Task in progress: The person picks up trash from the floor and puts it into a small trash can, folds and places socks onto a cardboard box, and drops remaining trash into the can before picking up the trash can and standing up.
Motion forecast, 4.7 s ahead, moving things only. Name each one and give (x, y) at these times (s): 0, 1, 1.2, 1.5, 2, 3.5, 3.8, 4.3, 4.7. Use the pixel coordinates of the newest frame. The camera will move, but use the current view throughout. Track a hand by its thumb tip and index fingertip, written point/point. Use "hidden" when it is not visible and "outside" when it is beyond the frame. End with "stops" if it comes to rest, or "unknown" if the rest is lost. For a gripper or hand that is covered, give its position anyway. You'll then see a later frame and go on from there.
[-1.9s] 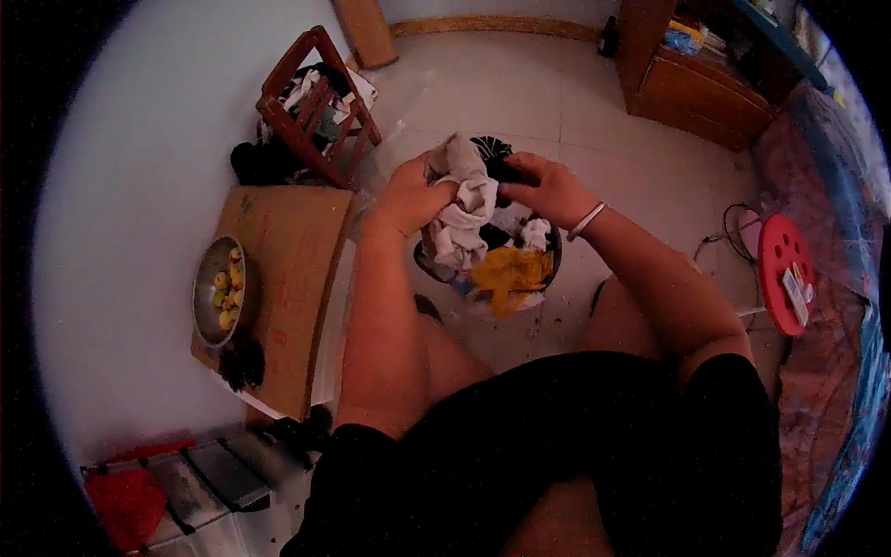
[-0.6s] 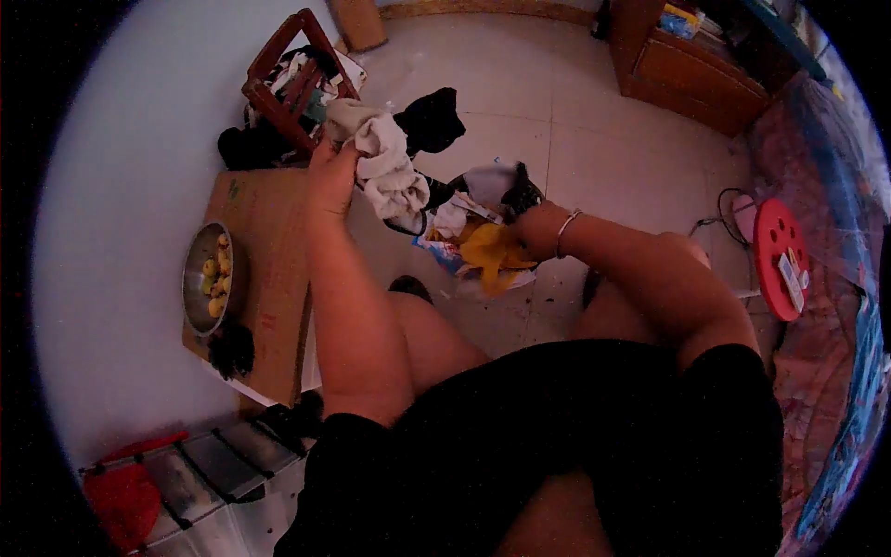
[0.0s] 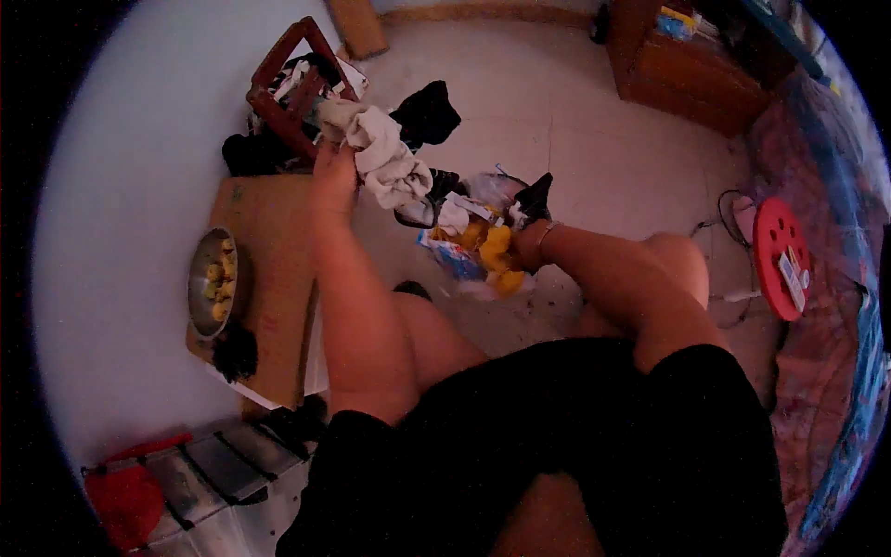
beige sock bundle: (376, 146) (402, 147) (394, 148) (403, 162) (476, 175) (496, 178) (495, 177) (504, 177) (505, 181)
black sock with white stripes: (533, 199) (489, 202) (514, 184) (553, 133) (577, 119) (571, 121) (540, 139) (540, 148) (549, 156)
plain black sock: (426, 114) (447, 129) (436, 130) (439, 145) hidden hidden hidden hidden hidden
white sock: (401, 181) (425, 187) (416, 189) (409, 207) hidden hidden hidden hidden hidden
gray sock with dark trim: (415, 213) (427, 217) (413, 217) (392, 230) hidden hidden hidden hidden hidden
left hand: (352, 134)/(346, 123) (379, 135)/(367, 122) (378, 131)/(362, 119) (385, 145)/(369, 133) (462, 175)/(466, 118) (485, 169)/(475, 129) (484, 169)/(474, 130) (491, 171)/(480, 131) (493, 171)/(483, 133)
right hand: (511, 267)/(516, 256) (511, 206)/(500, 195) (539, 176)/(528, 167) (576, 116)/(562, 114) (604, 99)/(583, 93) (617, 100)/(604, 100) (593, 119)/(591, 104) (553, 147)/(547, 144) (568, 128)/(555, 138)

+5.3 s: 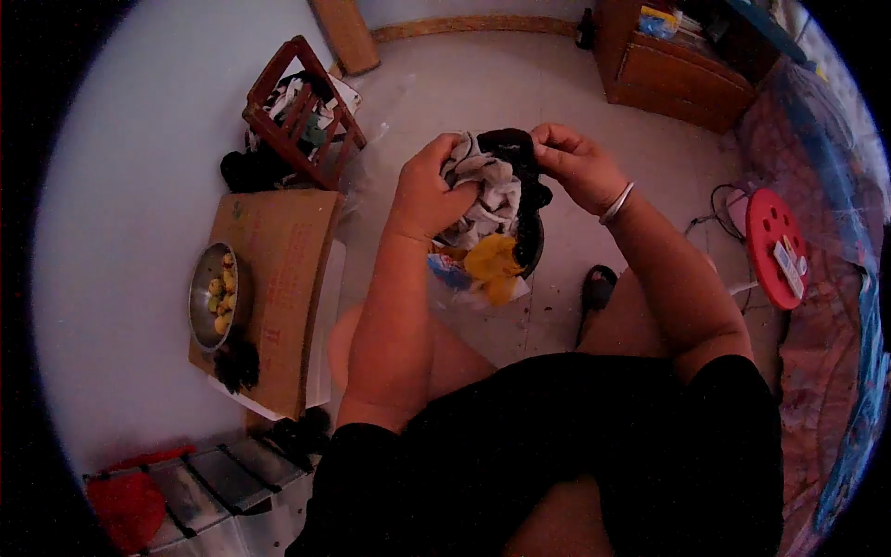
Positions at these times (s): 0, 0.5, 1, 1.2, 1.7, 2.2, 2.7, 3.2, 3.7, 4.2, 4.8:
beige sock bundle: (486, 187) (487, 186) (485, 184) (482, 184) (521, 197) (505, 171) (514, 178) (504, 177) (453, 169) (417, 161) (385, 159)
black sock with white stripes: (518, 157) (521, 158) (534, 162) (537, 151) (554, 172) (509, 135) (519, 141) (526, 143) (538, 172) (541, 168) (534, 164)
plain black sock: hidden hidden hidden hidden hidden hidden hidden hidden hidden (460, 148) (431, 153)
left hand: (474, 179)/(464, 143) (474, 178)/(463, 141) (471, 176)/(461, 139) (467, 177)/(456, 138) (511, 202)/(520, 149) (491, 179)/(493, 142) (495, 184)/(506, 151) (486, 178)/(498, 142) (443, 162)/(434, 124) (403, 151)/(385, 119) (366, 147)/(345, 129)
right hand: (536, 148)/(528, 148) (527, 159)/(528, 157) (572, 124)/(562, 124) (575, 120)/(570, 122) (551, 146)/(561, 140) (571, 129)/(568, 129) (559, 130)/(559, 137) (562, 127)/(560, 135) (570, 125)/(557, 127) (572, 123)/(555, 124) (552, 149)/(548, 130)

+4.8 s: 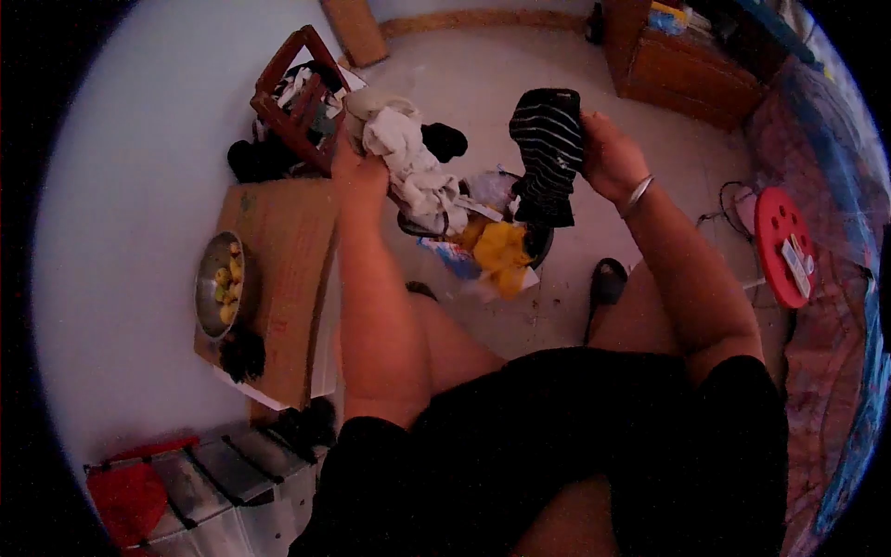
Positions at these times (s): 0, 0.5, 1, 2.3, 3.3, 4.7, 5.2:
beige sock bundle: (397, 146) (391, 146) (377, 151) (375, 159) (391, 150) (372, 143) (374, 142)
black sock with white stripes: (547, 153) (538, 147) (527, 207) (523, 199) (524, 228) stops
plain black sock: (443, 141) (437, 145) (424, 145) (420, 166) (481, 171) (491, 171) (496, 216)
white sock: (434, 199) (426, 202) (423, 204) (410, 209) (432, 202) (476, 262) (476, 262)
gray sock with dark trim: (416, 224) (409, 227) (405, 231) (396, 245) hidden (407, 210) (403, 213)
left hand: (377, 133)/(356, 116) (376, 134)/(355, 117) (360, 144)/(342, 124) (354, 150)/(346, 135) (374, 149)/(368, 124) (361, 147)/(358, 134) (363, 149)/(357, 137)
right hand: (564, 139)/(560, 119) (558, 137)/(556, 122) (519, 258)/(519, 234) (526, 250)/(525, 228) (520, 141)/(489, 151) (538, 135)/(507, 146) (509, 197)/(509, 179)

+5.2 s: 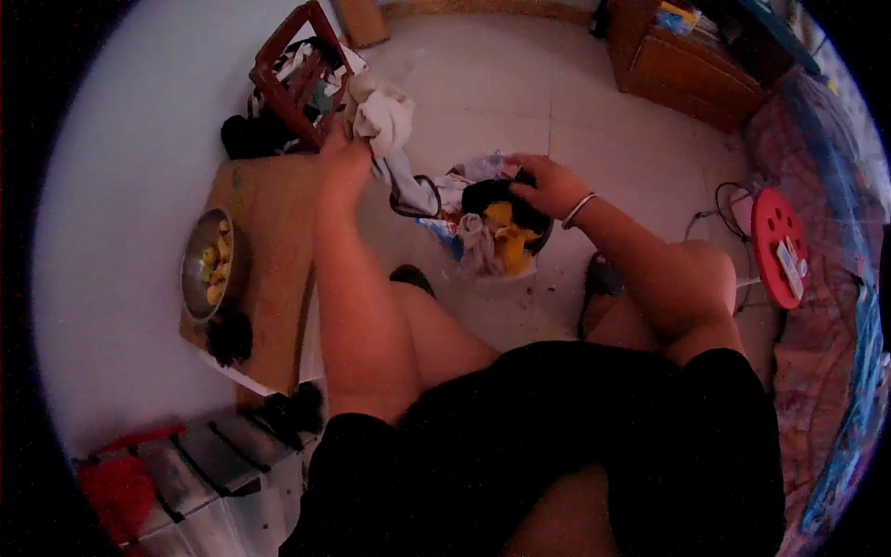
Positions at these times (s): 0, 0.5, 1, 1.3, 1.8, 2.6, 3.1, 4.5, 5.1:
beige sock bundle: (381, 114) (392, 124) (399, 133) (402, 136) (424, 130) (487, 117) (524, 110) (472, 129) (490, 126)
plain black sock: (501, 198) (496, 194) (529, 193) stops
white sock: (477, 245) (477, 245) (480, 255) (474, 196) (512, 160) (542, 146) (557, 152) (494, 195) (499, 189)
gray sock with dark trim: (409, 188) (408, 197) (406, 198) (404, 198) (408, 201) (478, 201) (476, 215) stops
left hand: (370, 120)/(363, 108) (378, 132)/(361, 119) (384, 141)/(363, 118) (387, 143)/(363, 117) (410, 137)/(381, 115) (500, 148)/(471, 123) (490, 137)/(474, 131) (471, 134)/(468, 102) (471, 133)/(461, 101)
right hand: (515, 179)/(515, 162) (518, 228)/(507, 207) (487, 246)/(473, 226) (495, 189)/(494, 178) (524, 133)/(518, 128) (543, 122)/(535, 113) (539, 100)/(530, 101) (476, 155)/(475, 135) (507, 122)/(494, 114)

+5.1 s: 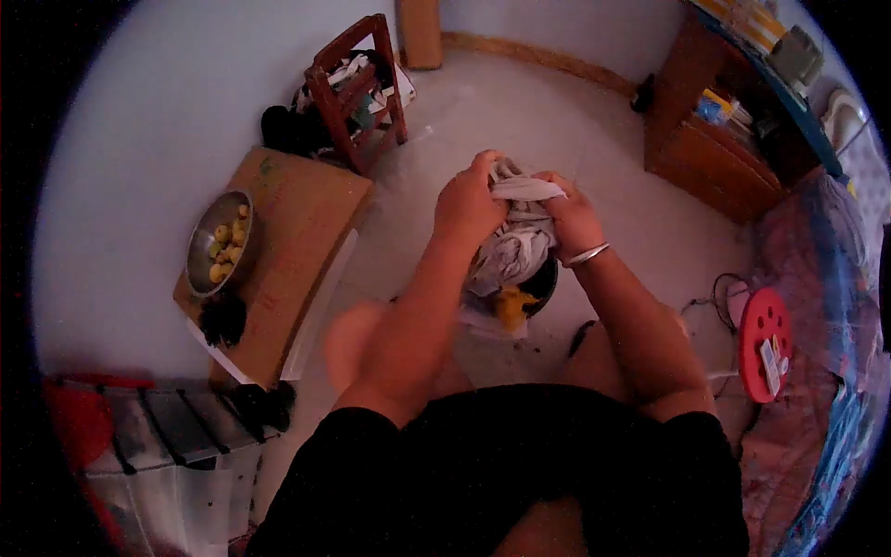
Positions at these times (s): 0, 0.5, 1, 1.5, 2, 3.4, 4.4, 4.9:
beige sock bundle: (518, 195) (515, 211) (513, 224) (551, 207) (515, 166) hidden (493, 246) (499, 260)
white sock: (512, 255) (521, 265) (542, 287) (561, 268) (591, 238) (605, 215) (553, 215) (571, 204)
left hand: (500, 198)/(497, 165) (505, 214)/(511, 200) (505, 207)/(514, 189) (519, 208)/(526, 194) (459, 164)/(458, 164) (564, 236)/(549, 235) (521, 203)/(512, 195) (537, 210)/(529, 212)
right hand: (534, 195)/(524, 183) (513, 219)/(514, 200) (526, 237)/(508, 229) (560, 197)/(536, 207) (596, 177)/(583, 183) (644, 163)/(619, 158) (577, 203)/(575, 198) (582, 207)/(577, 186)

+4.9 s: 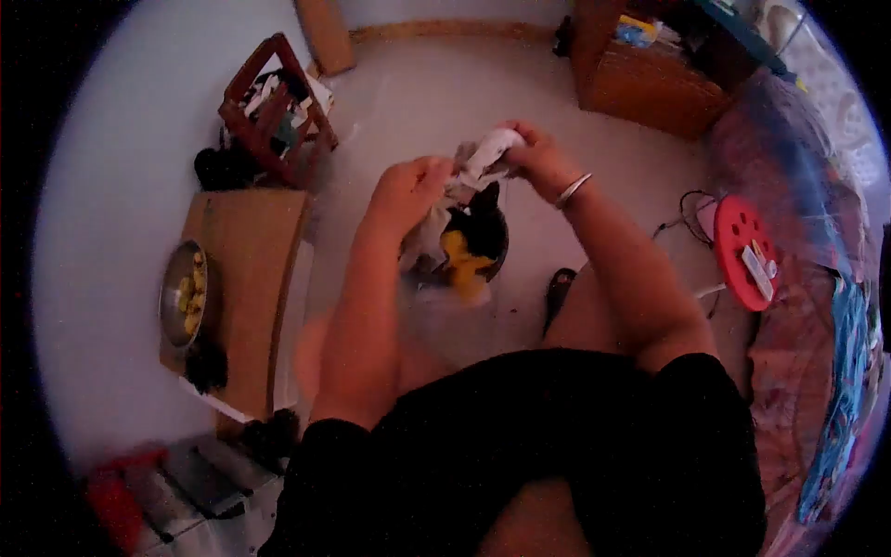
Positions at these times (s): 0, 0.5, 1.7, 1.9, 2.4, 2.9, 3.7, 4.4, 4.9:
beige sock bundle: (427, 230) (432, 232) (423, 234) (414, 234) (421, 236) (373, 217) (380, 221) (323, 204) (366, 252)
white sock: (487, 155) (481, 174) (452, 169) (427, 163) (439, 176) (460, 136) (467, 167) (440, 200) hidden
gray sock with dark trim: (415, 258) (415, 258) (415, 258) (415, 258) (415, 258) (415, 258) (415, 258) (415, 258) (376, 196)
left hand: (449, 169)/(446, 175) (454, 163)/(453, 162) (445, 183)/(430, 178) (418, 168)/(402, 168) (425, 181)/(419, 166) (365, 165)/(358, 158) (369, 148)/(361, 154) (281, 137)/(279, 157) (396, 197)/(384, 180)
right hand: (500, 154)/(492, 136) (489, 170)/(469, 142) (453, 182)/(459, 157) (435, 202)/(441, 168) (454, 178)/(456, 164) (542, 110)/(534, 109) (479, 146)/(484, 144) (441, 250)/(420, 231) (431, 194)/(425, 183)

